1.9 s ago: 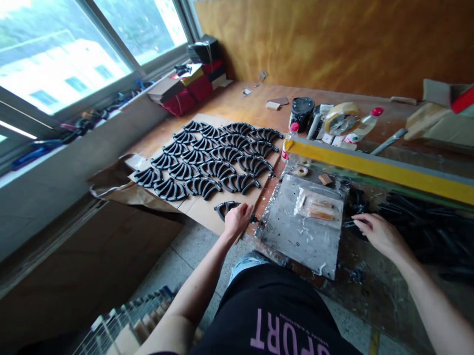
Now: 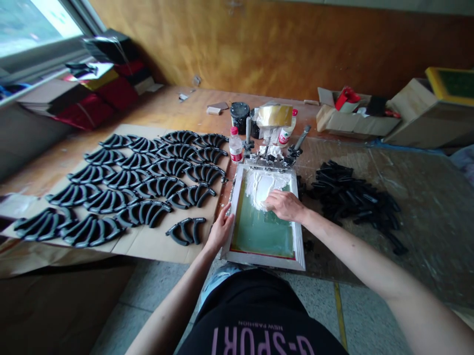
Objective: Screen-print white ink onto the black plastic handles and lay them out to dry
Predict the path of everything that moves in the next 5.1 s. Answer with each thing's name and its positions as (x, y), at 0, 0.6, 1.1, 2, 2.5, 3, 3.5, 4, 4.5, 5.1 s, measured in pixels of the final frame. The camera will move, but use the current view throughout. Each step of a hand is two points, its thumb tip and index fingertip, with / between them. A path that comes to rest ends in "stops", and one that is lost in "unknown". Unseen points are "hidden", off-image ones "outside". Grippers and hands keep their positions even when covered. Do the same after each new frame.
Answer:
screen-printing frame with green mesh: (264, 215) (267, 217) (279, 165) (286, 165) (286, 165) (279, 162) (264, 214) (264, 216) (265, 216) (282, 163)
small wooden squeegee: (268, 203) (272, 167) (280, 148) (280, 148) (280, 148) (280, 148) (280, 148) (269, 204) (268, 174) (275, 148)
curved black plastic handle: hidden hidden (269, 198) (165, 237) (164, 238) stops
curved black plastic handle: hidden hidden hidden (316, 192) (265, 198) (266, 197) hidden hidden hidden (268, 198)
left hand: (233, 214)/(230, 205) (224, 204)/(231, 201) (227, 175)/(237, 172) (172, 238)/(177, 247) (174, 230)/(171, 245) (216, 155)/(235, 169) (235, 210)/(231, 199) (234, 211)/(232, 203) (232, 207)/(231, 198) (225, 168)/(234, 169)
right hand: (270, 203)/(268, 205) (273, 173)/(272, 159) (274, 200)/(274, 194) (317, 196)/(315, 194) (269, 202)/(264, 198) (260, 215)/(255, 205) (285, 177)/(287, 163) (272, 204)/(269, 207) (267, 181)/(264, 169) (278, 203)/(276, 198)

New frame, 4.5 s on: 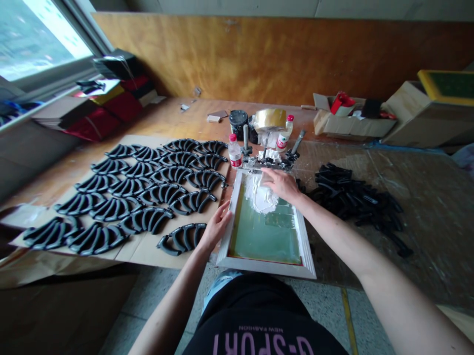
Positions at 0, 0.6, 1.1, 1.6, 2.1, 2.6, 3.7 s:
screen-printing frame with green mesh: (265, 220) (279, 167) (271, 166) stops
small wooden squeegee: (267, 178) (272, 153) stops
brown cardboard sheet: (135, 200) (135, 200) (135, 200) (135, 200) (135, 200) (135, 200) (125, 198)
curved black plastic handle: (176, 241) (176, 241) (176, 241) (176, 241) (173, 237) (169, 231) (175, 231)
curved black plastic handle: (165, 247) (165, 247) (165, 247) (165, 247) (163, 244) (160, 238) (166, 237)
curved black plastic handle: hidden (267, 202) (254, 206) (151, 263) (156, 251) (156, 244) (157, 243)
curved black plastic handle: (184, 239) (184, 239) (184, 239) (184, 239) (182, 230) (177, 224) (184, 228)
curved black plastic handle: (199, 234) (199, 234) (199, 234) (199, 234) (199, 223) (191, 220) (194, 225)
left hand: (231, 211)/(231, 203) (223, 174)/(233, 174) (244, 229)/(251, 233) (151, 260)/(163, 267) (157, 249)/(166, 259) (156, 243)/(165, 252) (157, 244)/(165, 253)
right hand: (265, 185)/(262, 173) (277, 207)/(276, 202) (259, 214)/(260, 211) (186, 254)/(180, 248) (179, 243)/(177, 240) (172, 237)/(170, 234) (210, 185)/(217, 180)

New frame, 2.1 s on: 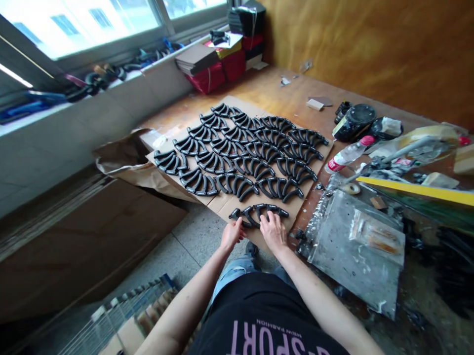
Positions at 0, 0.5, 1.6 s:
right hand: (263, 223)/(259, 218) (261, 216)/(258, 210) (299, 179)/(306, 176)

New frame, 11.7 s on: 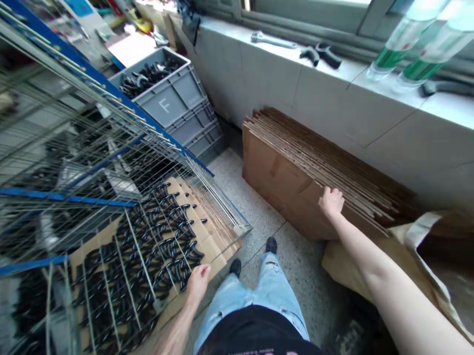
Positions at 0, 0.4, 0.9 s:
taped flattened cardboard sheet: (298, 189) (295, 205) (277, 226)
hinged wire rack shelf: (141, 261) (144, 266) (120, 268)
right hand: (323, 198)/(326, 192) (314, 209)/(315, 208) (296, 229)/(299, 230)

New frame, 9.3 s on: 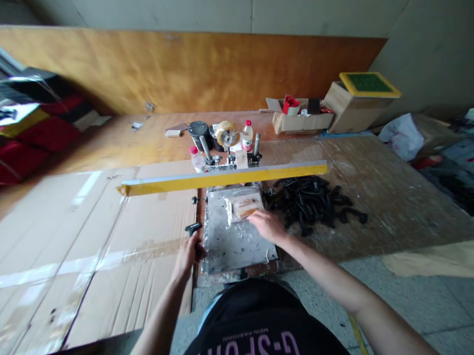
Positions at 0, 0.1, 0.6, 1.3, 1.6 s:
screen-printing frame with green mesh: (233, 177) (233, 177) (233, 177) (240, 227) (240, 224)
small wooden squeegee: (241, 159) (241, 159) (241, 159) (241, 159) (243, 185)
curved black plastic handle: (194, 232) (180, 238) (168, 253) stops
curved black plastic handle: hidden (270, 203) (254, 206) hidden hidden
left hand: (198, 233)/(202, 243) (186, 237)/(188, 248) (172, 217)/(174, 221) (200, 224)/(204, 218) (209, 228)/(206, 220)
right hand: (253, 223)/(248, 223) (270, 209)/(264, 209) (257, 209)/(255, 206) (266, 181)/(265, 172) (240, 189)/(239, 187)

